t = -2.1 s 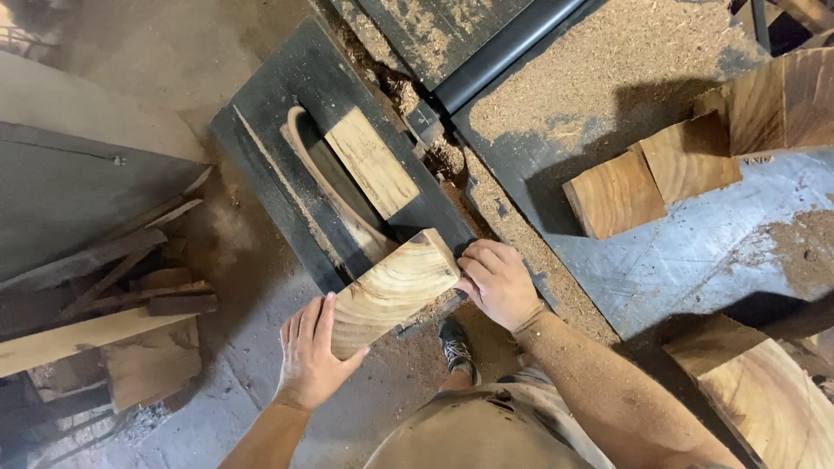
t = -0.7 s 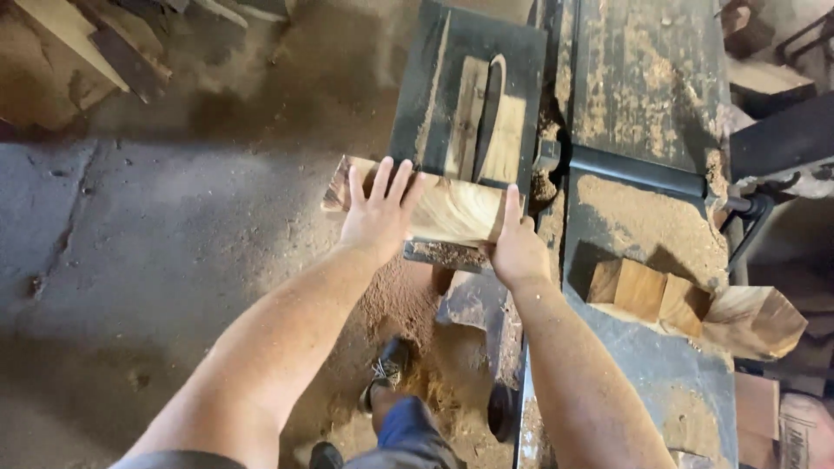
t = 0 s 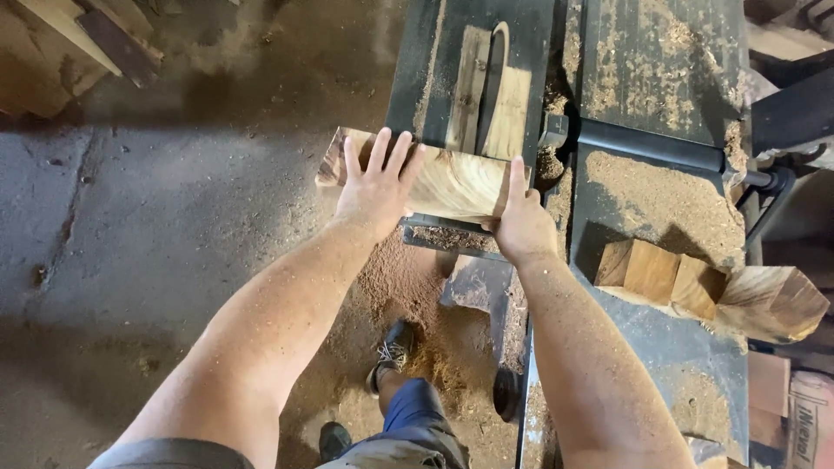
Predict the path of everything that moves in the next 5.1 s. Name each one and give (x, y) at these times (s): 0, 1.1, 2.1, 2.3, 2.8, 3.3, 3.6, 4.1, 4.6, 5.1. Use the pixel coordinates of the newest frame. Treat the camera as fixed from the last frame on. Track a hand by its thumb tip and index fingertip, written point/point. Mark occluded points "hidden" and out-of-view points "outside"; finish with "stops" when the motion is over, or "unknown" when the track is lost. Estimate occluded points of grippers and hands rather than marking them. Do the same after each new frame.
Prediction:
long thick wood block: (420, 179) (419, 161) (418, 151) (419, 149) (419, 147) (420, 143) (420, 141) (421, 137) stops
left hand: (403, 212)/(422, 147) (407, 196)/(423, 131) (402, 186)/(425, 121) (407, 187)/(425, 118) (403, 182)/(427, 115) (400, 174)/(427, 111) (400, 174)/(427, 109) (399, 171)/(428, 106) stops
right hand: (487, 222)/(523, 159) (483, 208)/(521, 139) (493, 192)/(521, 130) (495, 190)/(520, 129) (489, 189)/(521, 125) (484, 187)/(521, 122) (486, 185)/(522, 120) (489, 181)/(522, 117) (494, 179)/(523, 114) (491, 174)/(523, 111)

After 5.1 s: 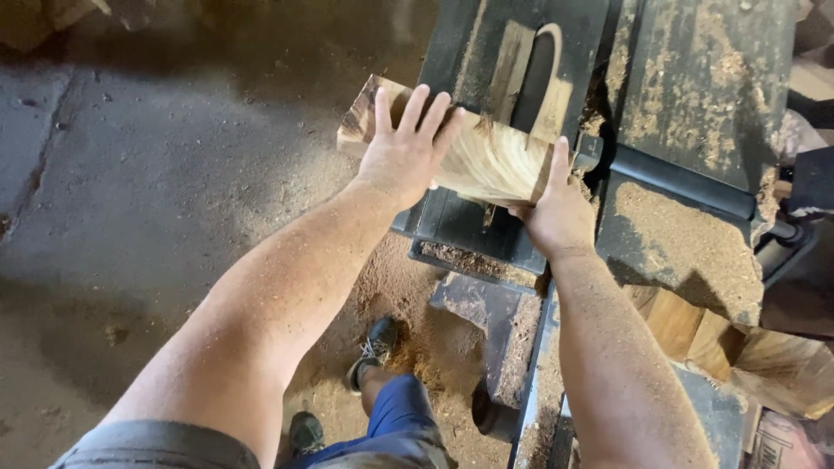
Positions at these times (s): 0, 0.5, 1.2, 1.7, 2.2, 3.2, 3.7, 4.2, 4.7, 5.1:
long thick wood block: (447, 143) (450, 141) (450, 139) (446, 132) (443, 127) (447, 100) (457, 92) (459, 97) (430, 125) (424, 122)
small pale wood block: hidden hidden hidden hidden hidden (543, 127) (525, 195) (582, 284) (753, 349) (779, 352)
left hand: (416, 178)/(461, 109) (427, 184)/(461, 109) (423, 178)/(462, 105) (418, 169)/(462, 98) (405, 165)/(461, 91) (443, 115)/(476, 69) (429, 124)/(473, 66) (432, 143)/(469, 66) (405, 167)/(431, 88) (402, 172)/(418, 77)
right hand: (519, 202)/(566, 137) (517, 213)/(565, 139) (525, 205)/(567, 131) (532, 194)/(567, 126) (535, 188)/(566, 120) (530, 174)/(578, 98) (549, 229)/(582, 165) (617, 341)/(671, 263) (810, 399)/(808, 308) (789, 399)/(808, 320)

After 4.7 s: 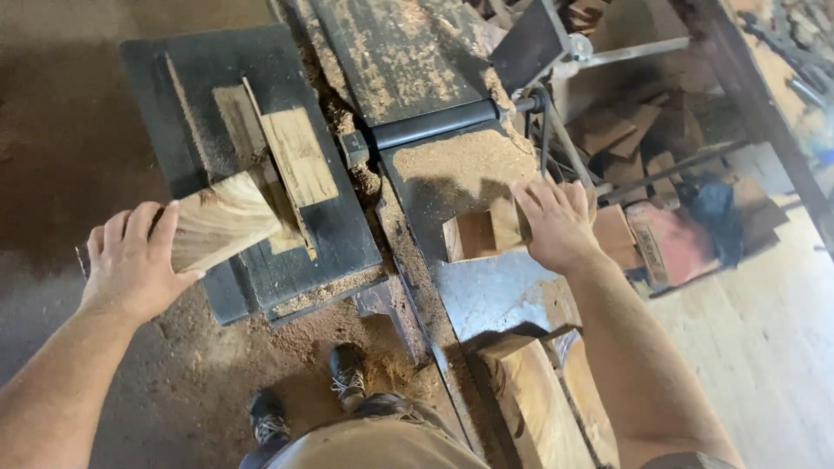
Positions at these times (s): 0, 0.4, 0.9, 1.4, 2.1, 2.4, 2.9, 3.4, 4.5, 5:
long thick wood block: (195, 231) (187, 233) (200, 275) (289, 284) (292, 262) (292, 257) (297, 258) (281, 281) (269, 267) (269, 262)
small pale wood block: (524, 219) (543, 207) (534, 219) stops
left hand: (201, 275)/(172, 205) (201, 281)/(151, 207) (209, 326)/(175, 253) (290, 323)/(253, 254) (270, 313)/(238, 247) (270, 300)/(239, 235) (279, 298)/(246, 237) (282, 311)/(241, 254) (267, 304)/(232, 245) (272, 298)/(226, 237)
right hand: (545, 240)/(514, 185) (548, 241)/(527, 188) (467, 261)/(465, 206) (362, 299)/(359, 261) (364, 265)/(359, 247) (362, 261)/(357, 242) (366, 267)/(358, 244) (353, 284)/(338, 228) (332, 283)/(324, 215) (333, 269)/(324, 207)

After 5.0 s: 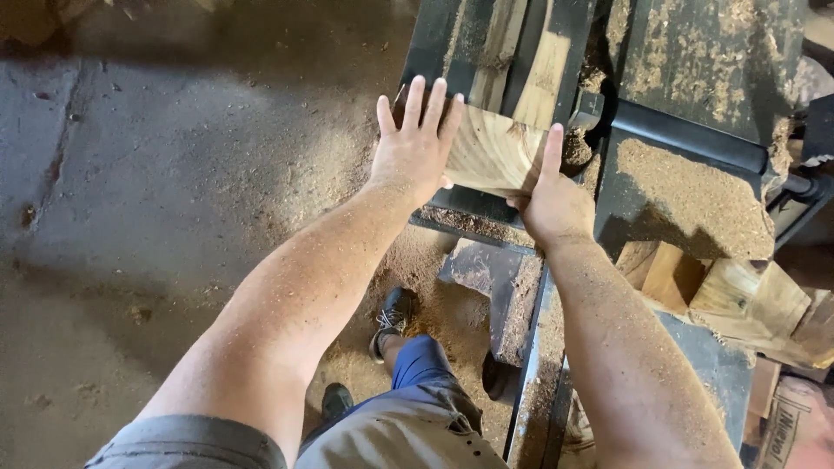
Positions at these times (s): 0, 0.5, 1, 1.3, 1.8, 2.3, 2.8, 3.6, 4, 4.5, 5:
long thick wood block: (472, 147) (472, 142) (472, 135) (472, 130) (475, 125) (472, 121) (471, 114) (468, 105) (460, 95) (466, 72) (458, 65)
small wood block with curved grain: hidden hidden hidden hidden hidden hidden hidden hidden hidden (546, 83) (541, 159)
left hand: (448, 183)/(459, 94) (451, 180)/(460, 90) (452, 175)/(461, 84) (453, 172)/(462, 81) (450, 163)/(463, 74) (439, 148)/(463, 69) (441, 143)/(464, 65) (435, 105)/(464, 53) (444, 90)/(468, 44) (459, 63)/(477, 20) (441, 75)/(467, 29)
right hand: (519, 196)/(562, 127) (519, 188)/(562, 121) (516, 184)/(564, 114) (517, 181)/(565, 111) (518, 175)/(566, 106) (519, 170)/(567, 100) (512, 168)/(563, 90) (510, 162)/(561, 81) (512, 149)/(565, 70) (522, 134)/(572, 45) (519, 182)/(597, 138)

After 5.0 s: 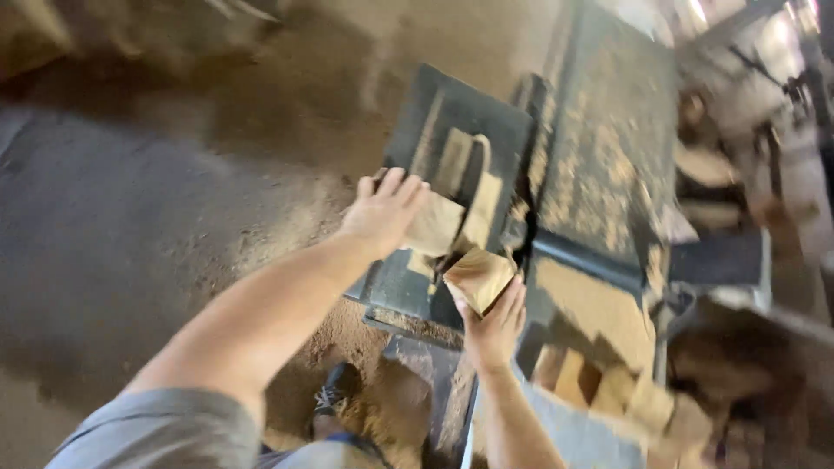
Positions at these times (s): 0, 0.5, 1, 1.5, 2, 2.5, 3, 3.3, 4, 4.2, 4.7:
long thick wood block: (417, 216) (410, 225) (399, 236) (373, 291) (426, 308) (437, 301) (443, 295) (445, 295) (435, 311) (431, 309) (432, 300)
small wood block with curved grain: (478, 280) (479, 302) (577, 385) (598, 399) stops
left hand: (403, 220)/(425, 194) (389, 259)/(422, 199) (375, 262)/(413, 208) (358, 324)/(379, 263) (413, 343)/(393, 261) (435, 330)/(406, 259) (439, 319)/(416, 250) (437, 323)/(420, 250) (386, 326)/(411, 272) (378, 323)/(408, 276) (387, 320)/(410, 264)
right hand: (459, 304)/(518, 276) (465, 323)/(512, 286) (563, 412)/(606, 360) (454, 383)/(461, 346) (453, 355)/(464, 319) (463, 345)/(473, 314) (469, 338)/(477, 312) (467, 340)/(476, 312) (449, 349)/(484, 302) (447, 347)/(482, 302) (442, 338)/(482, 292)

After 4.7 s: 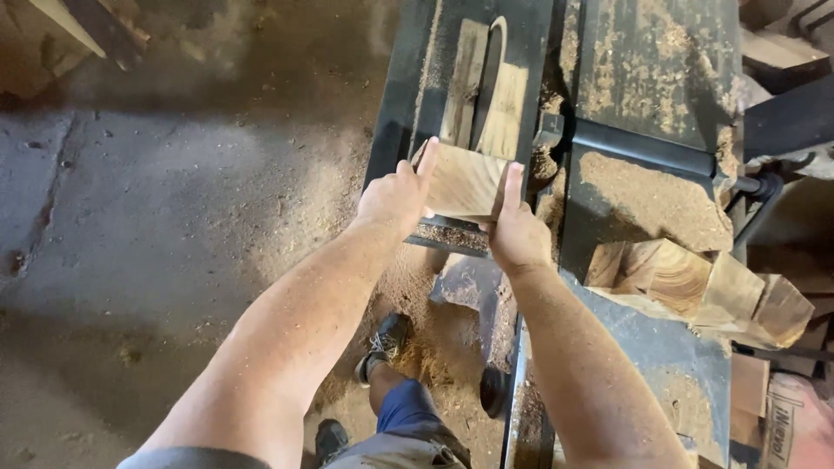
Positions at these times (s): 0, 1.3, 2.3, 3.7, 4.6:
long thick wood block: (464, 181) (465, 160) (461, 151) (467, 142) (466, 128)
left hand: (418, 209)/(434, 142) (426, 195)/(433, 122) (414, 170)/(435, 111) (425, 154)/(444, 100) (413, 161)/(440, 86)
right hand: (481, 224)/(519, 163) (484, 207)/(520, 144) (485, 198)/(518, 135) (487, 187)/(520, 122) (495, 171)/(525, 111)

